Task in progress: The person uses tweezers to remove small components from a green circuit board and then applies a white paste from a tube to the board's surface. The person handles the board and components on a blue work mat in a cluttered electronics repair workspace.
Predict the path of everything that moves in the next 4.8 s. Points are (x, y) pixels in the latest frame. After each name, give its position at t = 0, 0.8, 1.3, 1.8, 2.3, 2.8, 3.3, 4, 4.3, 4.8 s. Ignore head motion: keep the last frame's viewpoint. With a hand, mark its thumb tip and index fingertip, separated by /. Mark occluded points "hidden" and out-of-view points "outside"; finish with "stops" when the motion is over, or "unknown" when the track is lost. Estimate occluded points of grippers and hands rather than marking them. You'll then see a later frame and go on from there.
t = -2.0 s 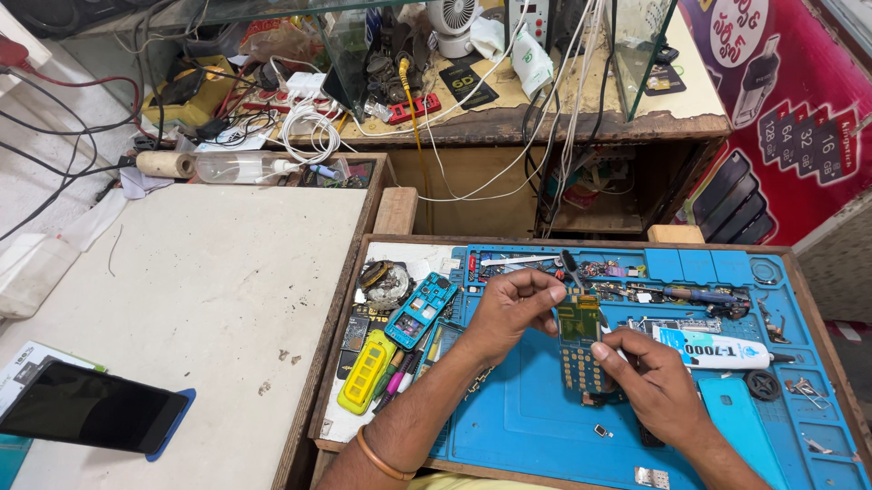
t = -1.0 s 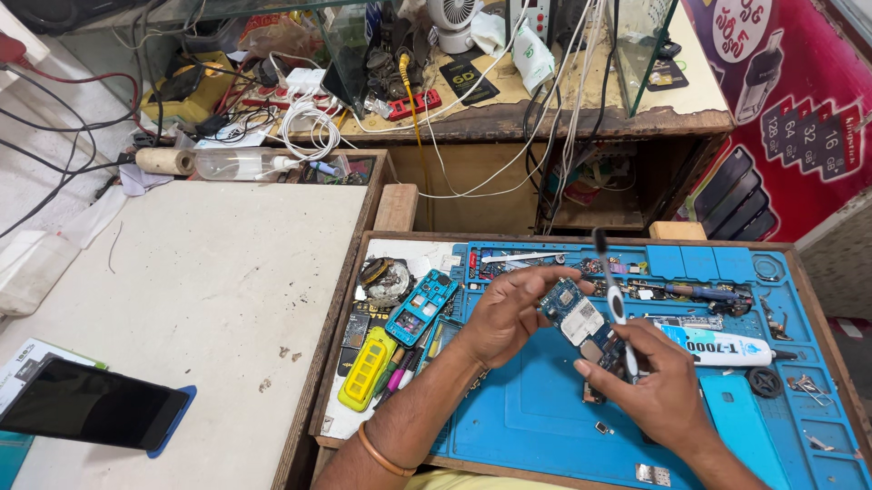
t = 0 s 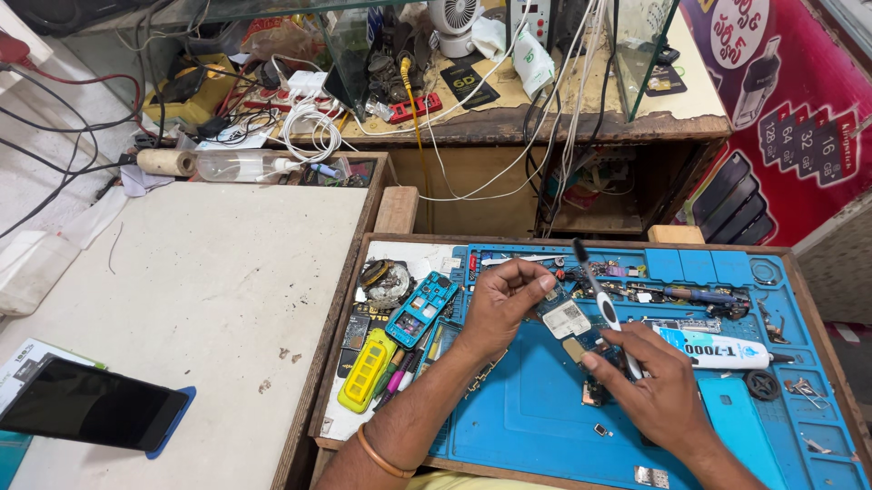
green and blue phone circuit board: (571, 327) (572, 327) (563, 330) (573, 321) (577, 311) (584, 314) (588, 355) (577, 362) (580, 357) (585, 345)
black and white toothbrush: (606, 309) (602, 314) (592, 323) (602, 315) (606, 312) (616, 329) (667, 310) (639, 322) (644, 313) (639, 305)
left hand: (546, 280)/(551, 280) (548, 279)/(557, 280) (550, 282)/(556, 283) (563, 292)/(571, 282) (560, 295)/(564, 261) (584, 322)/(588, 268) (597, 346)/(613, 325) (601, 361)/(616, 334) stops
right hand: (589, 360)/(599, 334) (600, 349)/(599, 353) (593, 358)/(588, 365) (602, 347)/(593, 356) (601, 352)/(595, 345) (595, 365)/(606, 355) (628, 349)/(639, 319) (613, 358)/(619, 333) (614, 358)/(622, 326) (616, 353)/(616, 334)

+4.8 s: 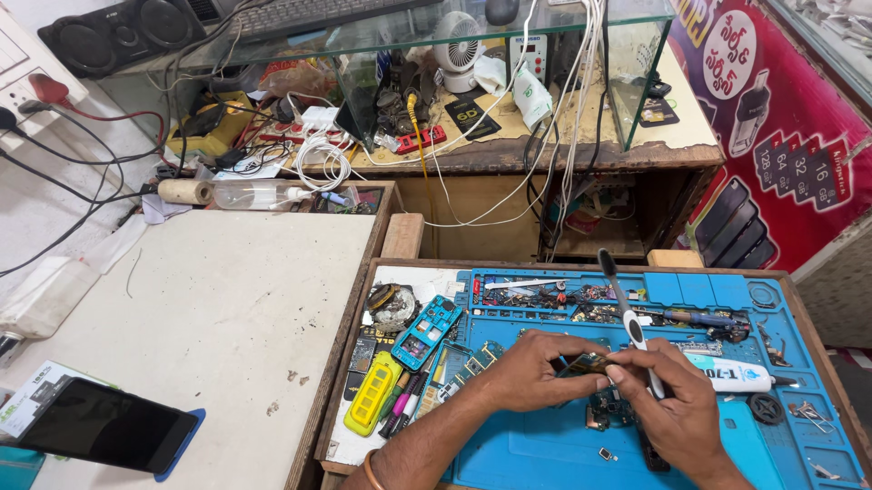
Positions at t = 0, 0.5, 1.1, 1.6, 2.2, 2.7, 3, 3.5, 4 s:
green and blue phone circuit board: (583, 367) (591, 364) (594, 359) (603, 363) (585, 347) (593, 348) (590, 362) (583, 352) (600, 341)
black and white toothbrush: (634, 328) (650, 316) (632, 318) (641, 320) (637, 311) (634, 314) (632, 318) (605, 360) (625, 328)
left hand: (597, 386)/(607, 357) (599, 379)/(600, 376) (595, 374)/(599, 371) (585, 375)/(604, 353) (596, 379)/(587, 320) (597, 362)/(590, 325) (590, 353)/(589, 337) (566, 325)/(566, 320) (574, 338)/(572, 317)
right hand: (613, 375)/(613, 356) (630, 363)/(626, 347) (621, 369)/(615, 353) (625, 373)/(619, 352) (628, 364)/(618, 330) (626, 357)/(618, 347) (622, 361)/(615, 349) (591, 383)/(590, 386) (610, 366)/(613, 352)

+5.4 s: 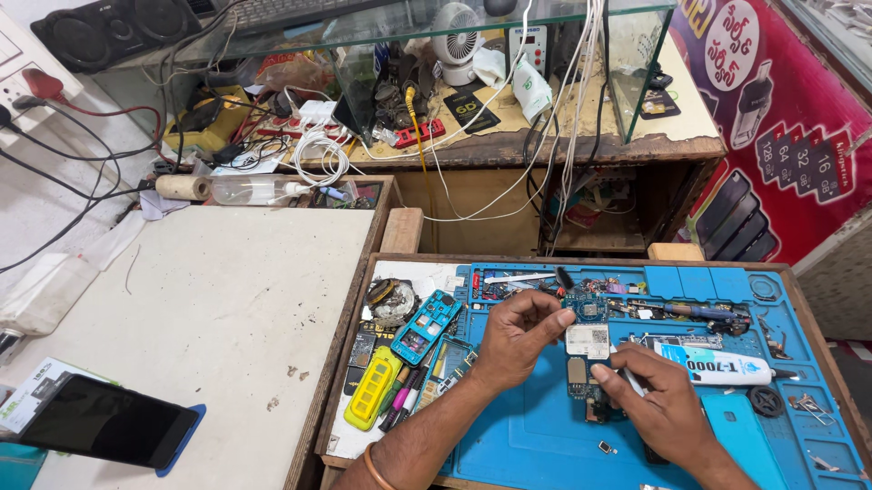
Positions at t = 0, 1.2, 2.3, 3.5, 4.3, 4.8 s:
green and blue phone circuit board: (587, 343) (593, 322) (594, 322) (530, 304) (519, 309) (522, 312)
black and white toothbrush: (609, 347) (612, 340) (624, 331) (591, 362) (576, 364) (575, 376)
left hand: (566, 317)/(564, 318) (578, 328)/(570, 336) (596, 344)/(587, 319) (510, 288)/(542, 295) (505, 276)/(543, 294) (502, 280)/(537, 286)
right hand: (598, 373)/(601, 381) (612, 362)/(599, 362) (607, 370)/(616, 355) (609, 381)/(591, 352) (584, 386)/(577, 351) (582, 394)/(574, 361)

